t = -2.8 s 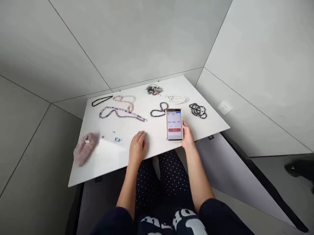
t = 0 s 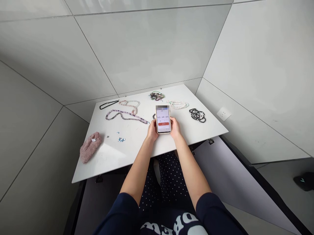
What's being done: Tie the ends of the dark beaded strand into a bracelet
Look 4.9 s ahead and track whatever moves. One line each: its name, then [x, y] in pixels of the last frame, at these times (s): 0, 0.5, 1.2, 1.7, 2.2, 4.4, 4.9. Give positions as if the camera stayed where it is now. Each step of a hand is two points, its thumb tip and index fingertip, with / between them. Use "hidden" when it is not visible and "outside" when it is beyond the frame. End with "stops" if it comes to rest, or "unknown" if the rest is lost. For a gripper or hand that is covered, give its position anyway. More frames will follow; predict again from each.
left hand: [156, 118]/[159, 118] [156, 117]/[160, 118] [156, 117]/[160, 117] [156, 117]/[160, 118] [156, 117]/[160, 117] [174, 145]/[177, 136] unknown

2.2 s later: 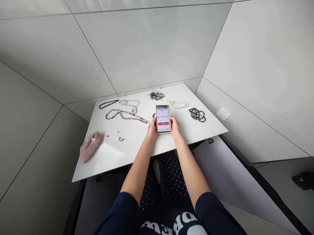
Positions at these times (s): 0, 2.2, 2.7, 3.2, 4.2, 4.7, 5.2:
smartphone: [163, 119] hidden hidden outside hidden hidden hidden
dark beaded strand with a red bead: [154, 116] [154, 116] [154, 116] [154, 116] [162, 113] [161, 113] [153, 111]
left hand: [156, 117]/[160, 117] [174, 144]/[176, 135] unknown

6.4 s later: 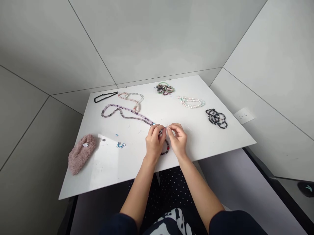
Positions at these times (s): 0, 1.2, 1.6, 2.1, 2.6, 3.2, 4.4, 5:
left hand: [164, 129]/[165, 128] [164, 128]/[164, 130] [163, 129]/[164, 130] [167, 131]/[168, 131] [168, 132]/[169, 131] [169, 134]/[171, 131] [168, 132]/[170, 131] [170, 134]/[171, 132]

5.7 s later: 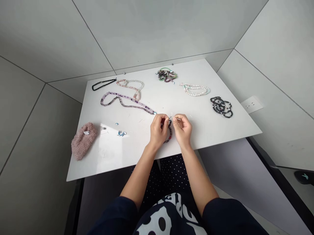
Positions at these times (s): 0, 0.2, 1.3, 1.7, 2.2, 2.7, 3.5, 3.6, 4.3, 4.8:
small blue clip: hidden [171, 120] [173, 121] [174, 121] [176, 122] [177, 123] [129, 131] hidden hidden hidden
left hand: [168, 119]/[168, 120] [169, 119]/[169, 121] [171, 123]/[172, 124] [171, 123]/[171, 125] [173, 126]/[175, 127] [172, 126]/[174, 128] unknown
right hand: [174, 119]/[174, 119] [174, 120]/[172, 114] [175, 121]/[174, 121] [173, 122]/[173, 122] [178, 122]/[177, 124] [182, 118]/[181, 119] [131, 131]/[132, 130] [122, 132]/[121, 138] [167, 120]/[165, 116] [169, 119]/[169, 118]

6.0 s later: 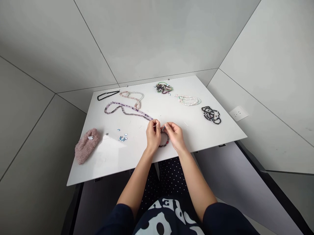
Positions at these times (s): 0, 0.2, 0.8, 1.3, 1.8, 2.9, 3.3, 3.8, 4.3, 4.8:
dark beaded strand with a red bead: [164, 138] [163, 143] [158, 139] [154, 136] [157, 136] [157, 138] [159, 137] [160, 139] [155, 138] [161, 139]
left hand: [160, 122]/[160, 124] [150, 119]/[150, 122] [136, 119]/[136, 121] [161, 130]/[161, 131] [160, 131]/[158, 133] [161, 130]/[158, 129] [161, 131]/[160, 129] [159, 136]/[164, 133] [162, 137]/[161, 139] [160, 131]/[161, 136]
right hand: [166, 124]/[164, 126] [177, 120]/[175, 121] [188, 113]/[186, 114] [161, 129]/[159, 128] [161, 131]/[156, 131] [161, 132]/[158, 132] [163, 130]/[162, 135] [162, 130]/[159, 132] [160, 132]/[157, 131] [160, 137]/[159, 133]

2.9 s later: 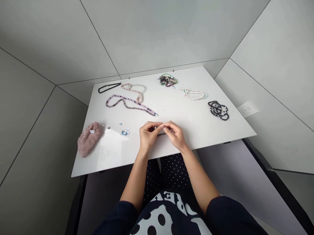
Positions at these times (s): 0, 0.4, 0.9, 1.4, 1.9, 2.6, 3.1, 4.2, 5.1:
dark beaded strand with a red bead: [160, 133] [162, 133] [163, 134] [158, 134] [165, 135] [164, 135] [162, 136] [166, 136] [164, 138]
left hand: [164, 126]/[161, 124] [165, 126]/[164, 125] [162, 131]/[167, 129] [166, 133]/[164, 134] [163, 127]/[164, 132] [157, 123]/[155, 126] [152, 120]/[149, 122] [170, 126]/[168, 124] [168, 127]/[163, 129]
right hand: [164, 128]/[161, 127] [166, 125]/[165, 131] [166, 125]/[162, 128] [164, 127]/[160, 126] [164, 133]/[163, 128] [175, 123]/[174, 123] [177, 121]/[177, 122] [169, 125]/[174, 120] [167, 126]/[172, 125]

